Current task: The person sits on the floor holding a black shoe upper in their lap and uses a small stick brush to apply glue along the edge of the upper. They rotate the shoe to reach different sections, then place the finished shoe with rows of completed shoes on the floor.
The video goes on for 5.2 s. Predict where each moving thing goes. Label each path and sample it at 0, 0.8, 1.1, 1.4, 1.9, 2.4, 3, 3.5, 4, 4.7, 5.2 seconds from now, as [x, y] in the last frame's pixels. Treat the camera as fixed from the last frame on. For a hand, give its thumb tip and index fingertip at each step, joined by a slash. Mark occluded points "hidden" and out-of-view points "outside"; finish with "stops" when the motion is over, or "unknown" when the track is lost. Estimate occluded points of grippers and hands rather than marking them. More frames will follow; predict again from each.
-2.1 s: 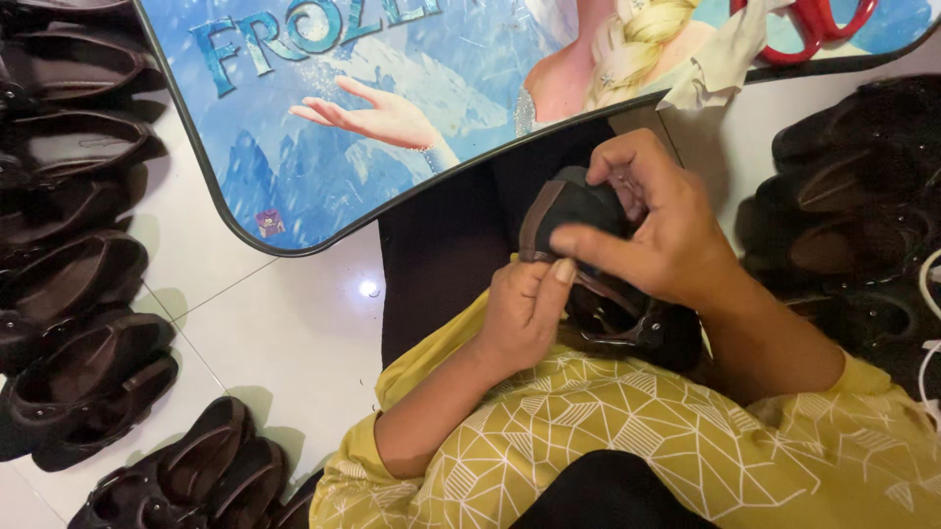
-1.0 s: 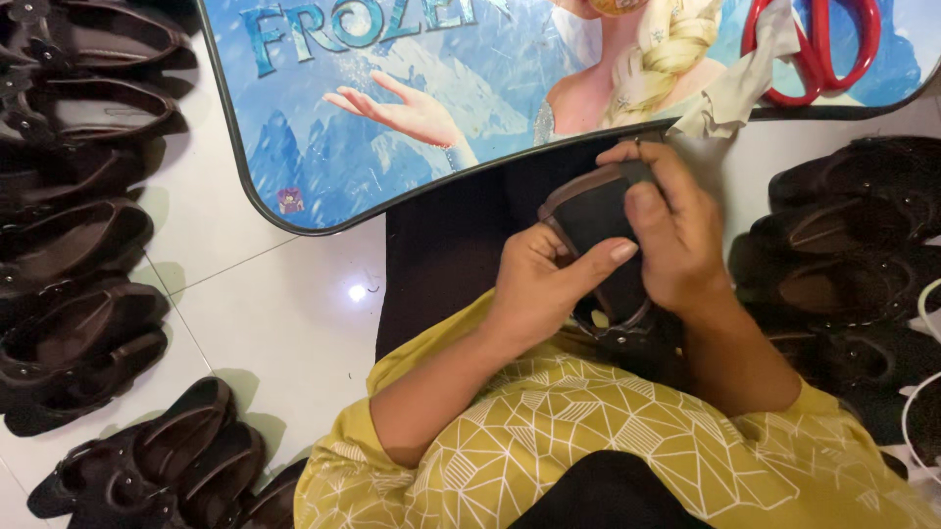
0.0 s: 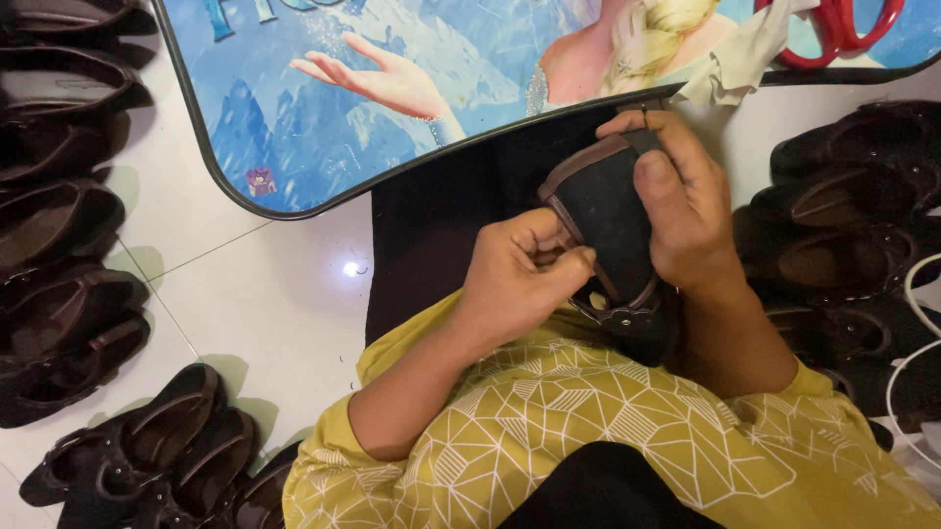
black shoe with brown trim and flower strap: [617, 247] [618, 243] [618, 244] [617, 239] [603, 246] [610, 234] [597, 225] [598, 226] [598, 227] [598, 229] [512, 250]
thin stick brush: [645, 119] [651, 114] [644, 116] [643, 115] [629, 121] [623, 161] [617, 206] [629, 202] [616, 214] [625, 199] [720, 232]
left hand: [592, 254]/[610, 234] [593, 216]/[595, 245] [585, 197]/[583, 243] [624, 250]/[620, 213] [580, 193]/[597, 195] [621, 247]/[606, 205] [597, 233]/[595, 205] [599, 234]/[590, 222] [599, 235]/[591, 223] [592, 231]/[586, 220] [508, 250]/[523, 227]
right hand: [649, 153]/[615, 132] [652, 146]/[620, 131] [648, 149]/[615, 132] [649, 146]/[614, 130] [625, 157]/[607, 133] [684, 146]/[658, 100] [632, 216]/[635, 203] [643, 208]/[642, 194] [632, 218]/[631, 206] [644, 199]/[635, 191] [730, 240]/[733, 227]

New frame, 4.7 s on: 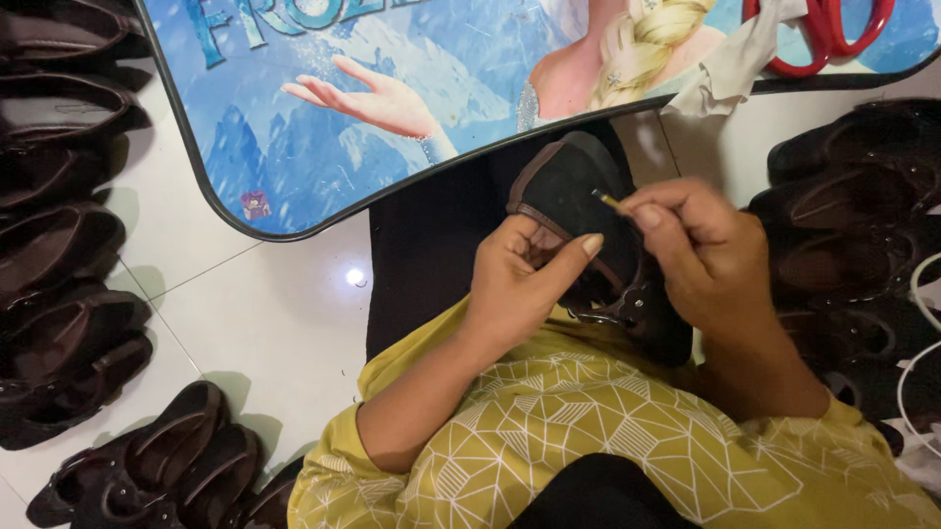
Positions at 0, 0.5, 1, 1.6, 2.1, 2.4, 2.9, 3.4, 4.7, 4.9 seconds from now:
black shoe with brown trim and flower strap: [597, 241] [509, 267] [509, 336] [510, 319] stops
thin stick brush: [623, 210] [721, 243] [613, 285] [595, 267] [593, 265] [593, 267] [585, 267] [586, 267] [583, 272] [590, 265]
left hand: [591, 243]/[585, 231] [505, 268]/[520, 243] [564, 319]/[567, 283] [563, 295]/[562, 268] [562, 290]/[560, 264] [566, 292]/[559, 264] stops
right hand: [643, 209]/[633, 202] [731, 251]/[733, 238] [619, 292]/[623, 277] [604, 274]/[603, 261] [600, 275]/[603, 262] [605, 272]/[599, 263] [593, 276]/[593, 262] [595, 277]/[596, 263] [596, 282]/[591, 268] [599, 274]/[596, 262]

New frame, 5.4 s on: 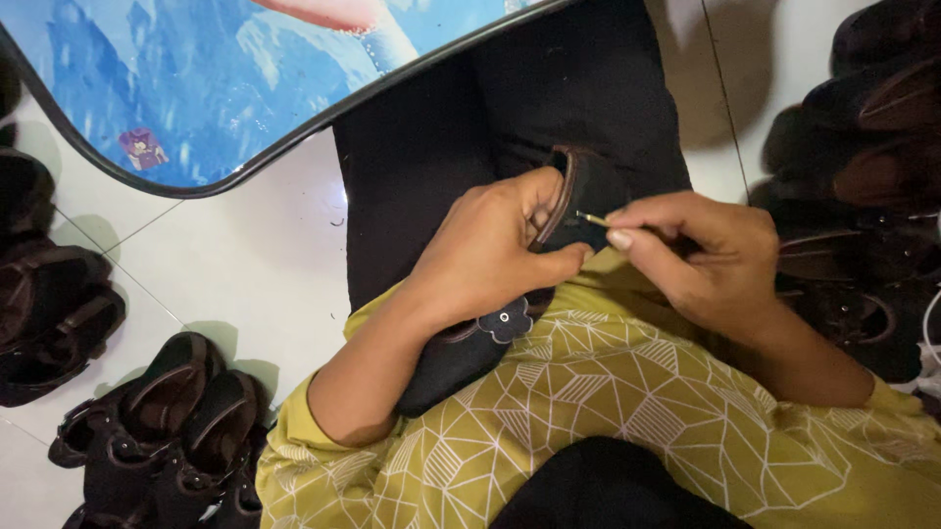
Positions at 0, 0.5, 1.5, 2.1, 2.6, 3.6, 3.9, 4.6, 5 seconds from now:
thin stick brush: [609, 225] [602, 221] [598, 227] [585, 238] [593, 229] [604, 229] [597, 227] stops
right hand: [619, 234]/[618, 219] [611, 238]/[610, 224] [614, 230]/[615, 216] [604, 237]/[603, 223] [608, 232]/[609, 221] [606, 231]/[610, 221] [603, 230]/[606, 217] stops

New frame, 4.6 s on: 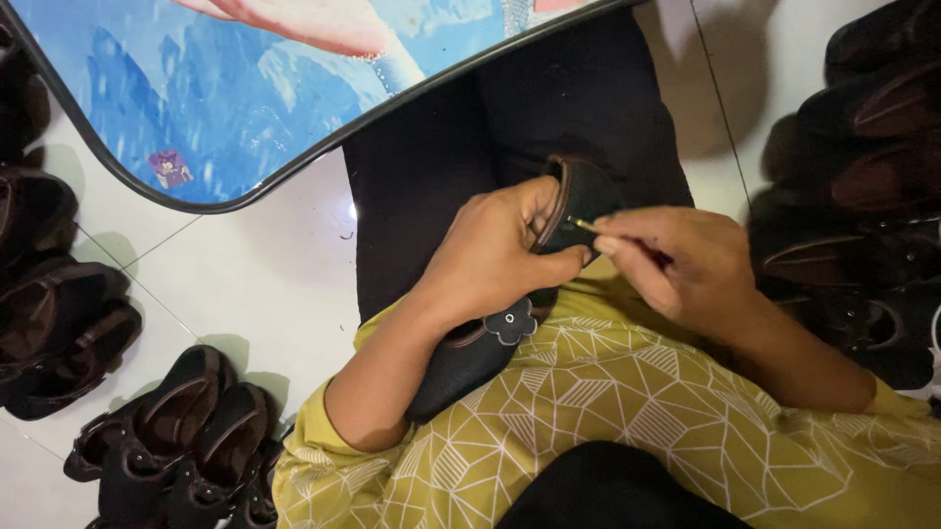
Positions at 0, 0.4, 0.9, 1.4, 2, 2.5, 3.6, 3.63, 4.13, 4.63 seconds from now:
black shoe with brown trim and flower strap: [512, 300] [512, 299] [514, 295] [518, 292] [522, 291] [521, 289] [518, 281] [518, 282] [526, 285] [519, 276]
thin stick brush: [600, 229] [598, 230] [605, 220] [596, 234] [610, 219] [602, 225] [602, 229] [617, 211] outside hidden
left hand: [581, 257]/[555, 235] [579, 256]/[557, 234] [580, 254]/[554, 231] [581, 249]/[558, 231] [584, 245]/[563, 230] [586, 245]/[567, 232] [585, 239]/[577, 214] [585, 241]/[575, 216] [585, 222]/[582, 225] [577, 216]/[572, 226]
right hand: [608, 239]/[612, 224] [601, 242]/[609, 229] [603, 240]/[611, 228] [604, 241]/[610, 227] [607, 236]/[616, 224] [611, 234]/[615, 218] [626, 223]/[628, 209] [638, 208]/[642, 195] outside outside

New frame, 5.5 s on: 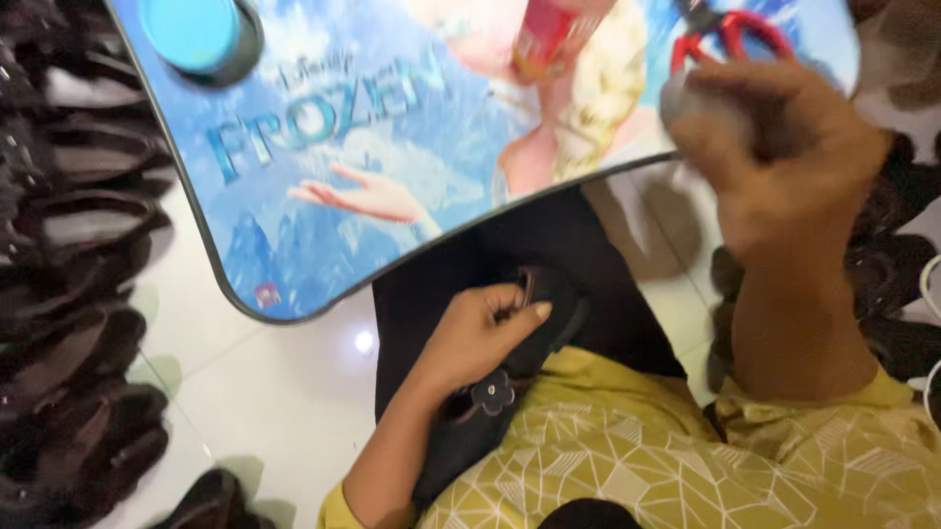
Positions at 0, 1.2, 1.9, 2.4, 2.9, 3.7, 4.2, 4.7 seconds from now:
black shoe with brown trim and flower strap: [500, 372] [503, 375] [507, 370] [493, 342] [431, 341] [387, 383] [174, 494] [120, 518]
white cloth scrap: [682, 106] hidden hidden hidden [480, 292] [442, 283] [446, 411] [420, 355]
left hand: [542, 311]/[523, 330] [528, 323]/[534, 329] [517, 281]/[528, 323] [473, 294]/[495, 275] [407, 303]/[426, 271] [315, 341]/[375, 318] [105, 452]/[191, 382] [216, 462]/[225, 464]

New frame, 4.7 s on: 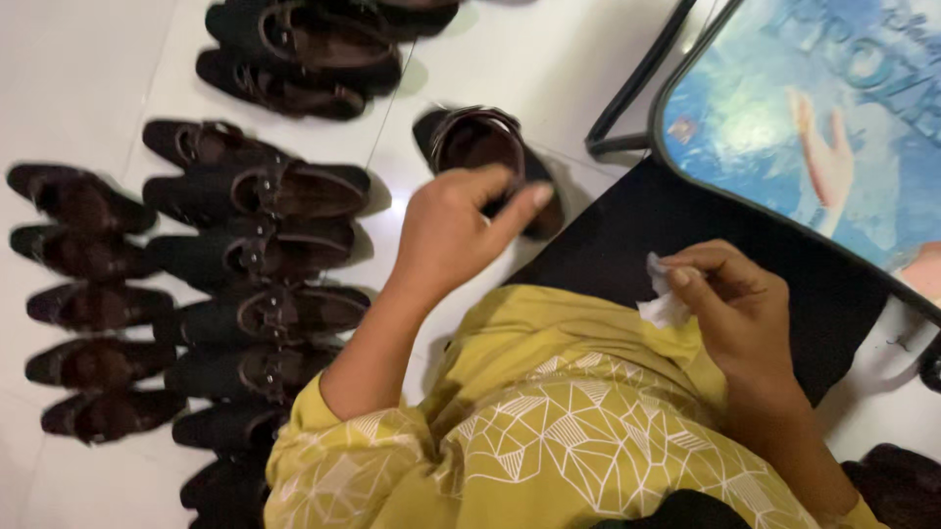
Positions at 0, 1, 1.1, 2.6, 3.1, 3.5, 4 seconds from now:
black shoe with brown trim and flower strap: [485, 162] [454, 203] [450, 203] outside [38, 500] [16, 482] hidden
white cloth scrap: [665, 294] [638, 270] [643, 263] [674, 239] [640, 256] [637, 256] [633, 260]
left hand: [525, 199]/[503, 204] [453, 228]/[440, 221] [438, 232]/[436, 225] [99, 448]/[49, 486] [48, 481]/[44, 487] [213, 145]/[189, 127] [358, 37]/[324, 38]
right hand: [675, 275]/[668, 269] [645, 246]/[637, 242] [650, 235]/[640, 232] [672, 195]/[662, 203] [645, 218]/[635, 217] [645, 238]/[634, 223] [652, 233]/[647, 212]

